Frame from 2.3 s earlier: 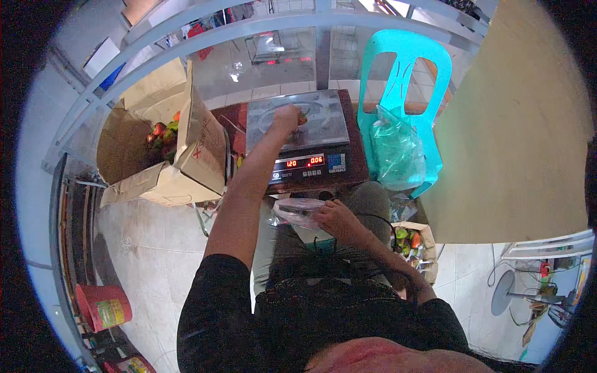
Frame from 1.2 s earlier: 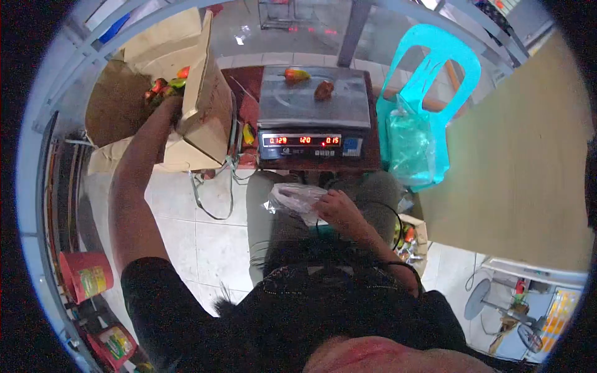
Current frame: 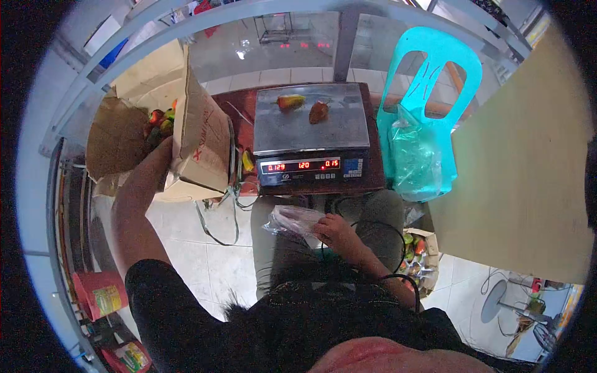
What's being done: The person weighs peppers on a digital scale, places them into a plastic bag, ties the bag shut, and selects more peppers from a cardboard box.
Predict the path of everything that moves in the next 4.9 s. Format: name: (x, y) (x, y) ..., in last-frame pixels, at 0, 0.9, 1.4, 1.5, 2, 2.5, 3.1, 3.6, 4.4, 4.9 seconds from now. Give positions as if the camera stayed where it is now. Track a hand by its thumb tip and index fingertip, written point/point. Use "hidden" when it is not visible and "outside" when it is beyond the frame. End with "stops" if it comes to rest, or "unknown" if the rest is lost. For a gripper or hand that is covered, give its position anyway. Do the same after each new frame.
clear plastic bag: (294, 222) (292, 232) (293, 236) (294, 235) (292, 235) (290, 236) (281, 238) (283, 239) (287, 234) (288, 235)
small red pepper: hidden (126, 98) (309, 126) (308, 132) stops
long green pepper: hidden (122, 122) (300, 137) (301, 139) (267, 141) (271, 137) (155, 108) (274, 128) (291, 132) (294, 136)
left hand: (183, 136)/(182, 137) (128, 109)/(125, 101) (308, 133)/(306, 123) (308, 134)/(306, 124) (265, 123)/(259, 122) (267, 120)/(270, 125) (145, 91)/(152, 99) (281, 101)/(274, 106) (291, 112)/(283, 116) (294, 123)/(287, 114)
right hand: (318, 236)/(316, 230) (318, 244)/(314, 240) (317, 249)/(316, 243) (319, 249)/(317, 242) (314, 249)/(315, 243) (313, 250)/(311, 244) (310, 247)/(305, 242) (310, 249)/(308, 245) stops

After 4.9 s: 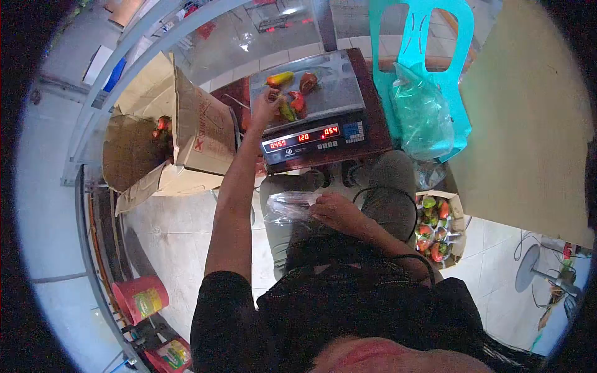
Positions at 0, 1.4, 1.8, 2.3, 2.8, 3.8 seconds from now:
small red pepper: (297, 101) (126, 128) hidden hidden hidden hidden
long green pepper: (287, 111) (290, 98) stops
left hand: (285, 99)/(277, 92) (128, 127)/(122, 125) (163, 150)/(157, 149) (175, 152)/(172, 145) (181, 127)/(177, 115) (319, 116)/(317, 97)
right hand: (316, 217)/(315, 212) (315, 221)/(315, 216) (313, 218)/(312, 214) (311, 215)/(307, 210) (307, 207)/(305, 204) (321, 223)/(322, 219)

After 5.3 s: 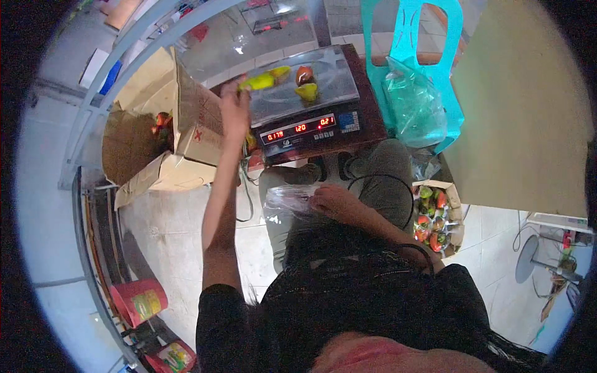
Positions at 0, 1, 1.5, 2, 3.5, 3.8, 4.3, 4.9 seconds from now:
clear plastic bag: (290, 199) (300, 160) (304, 167) (306, 167) (317, 173) (310, 170) (316, 172) (307, 163)
yellow-orange pepper: (279, 72) (279, 72) (279, 72) (269, 71) (308, 77) (341, 60) (326, 164) hidden
dark red-brown pepper: (304, 75) (304, 75) (304, 75) (304, 75) (317, 71) (317, 67) hidden hidden
long green pepper: (258, 82) (174, 114) stops
left hand: (246, 88)/(242, 80) (291, 155)/(285, 136) (283, 170)/(279, 166) (289, 173)/(287, 170) (299, 174)/(297, 168) (292, 171)/(291, 168) (302, 167)/(302, 162) (324, 181)/(323, 173)
right hand: (315, 208)/(314, 204) (321, 174)/(313, 165) (300, 129)/(297, 123) (259, 78)/(268, 71) (316, 75)/(309, 67) (325, 80)/(322, 66) (326, 176)/(323, 158) (324, 160)/(315, 159)

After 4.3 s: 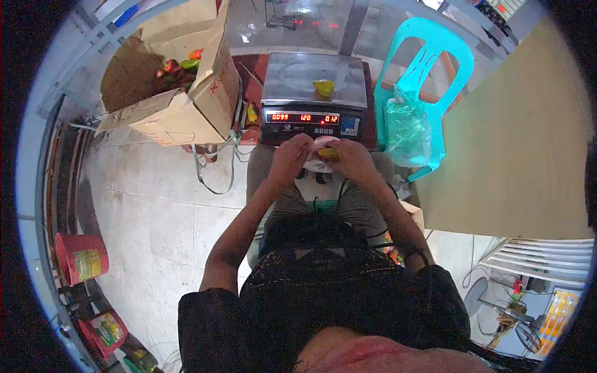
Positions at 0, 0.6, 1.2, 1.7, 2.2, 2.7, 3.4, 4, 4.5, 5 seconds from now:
clear plastic bag: (320, 156) (313, 146) (311, 160) (300, 148) (308, 159) (287, 157) (303, 138) (306, 129) (317, 136) (326, 131)
squat yellow-green pepper: (324, 88) (324, 88) (324, 88) (324, 86) (312, 150) hidden hidden hidden hidden hidden
left hand: (309, 147)/(310, 143) (325, 166)/(325, 159) (290, 142)/(295, 146) (280, 134)/(284, 140) (299, 142)/(299, 146) (273, 134)/(277, 140) (262, 123)/(263, 129) (296, 99)/(310, 107) (269, 118)/(277, 101) (342, 172)/(333, 146)
right hand: (328, 161)/(329, 145) (330, 147)/(319, 145) (321, 130)/(318, 121) (316, 95)/(321, 80) (306, 156)/(307, 143) (293, 156)/(296, 154) (335, 104)/(337, 96) (337, 118)/(350, 91) (326, 121)/(325, 111) (323, 123)/(320, 116)

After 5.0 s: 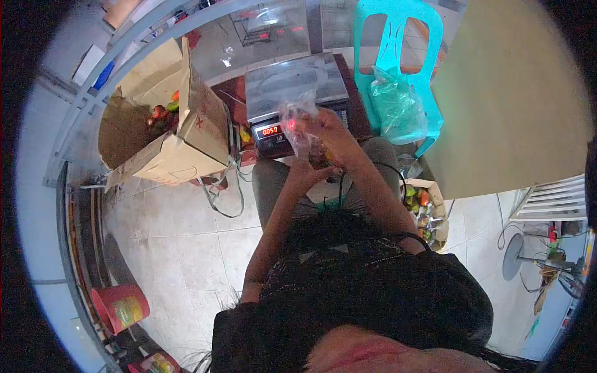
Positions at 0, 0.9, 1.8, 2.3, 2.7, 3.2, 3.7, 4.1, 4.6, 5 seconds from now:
clear plastic bag: (307, 133) (314, 143) (297, 144) (307, 145) (308, 144) (311, 152) (309, 139) (303, 145) (315, 144) (321, 150)
left hand: (335, 168)/(321, 145) (306, 132)/(308, 122) (315, 161)/(306, 137) (308, 148)/(314, 162) (302, 144)/(306, 156) (307, 150)/(311, 158) (302, 145)/(305, 153) (302, 148)/(307, 158) (308, 155)/(311, 151) (311, 157)/(310, 149)
right hand: (298, 127)/(295, 122) (311, 134)/(311, 119) (298, 151)/(290, 136) (340, 103)/(341, 97) (321, 120)/(322, 112) (300, 134)/(300, 120) (338, 124)/(338, 114) (351, 106)/(355, 97) (300, 138)/(295, 134) (334, 109)/(329, 110)

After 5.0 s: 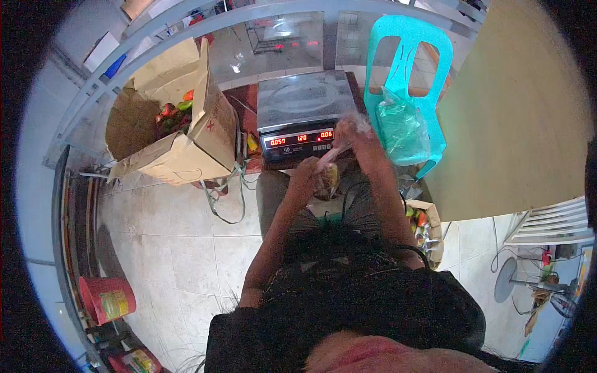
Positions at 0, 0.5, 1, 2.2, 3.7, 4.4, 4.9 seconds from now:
clear plastic bag: (329, 165) (328, 177) (322, 165) (320, 146) (366, 184) (315, 149) (346, 184)
left hand: (317, 171)/(318, 163) (317, 172)/(319, 157) (311, 167)/(307, 159) (303, 124)/(302, 134) (360, 153)/(359, 148) (301, 142)/(298, 145) (335, 183)/(334, 173)
right hand: (347, 127)/(341, 127) (325, 170)/(318, 148) (344, 162)/(342, 152) (302, 160)/(302, 167) (360, 162)/(342, 158) (321, 156)/(316, 153) (349, 172)/(347, 167)

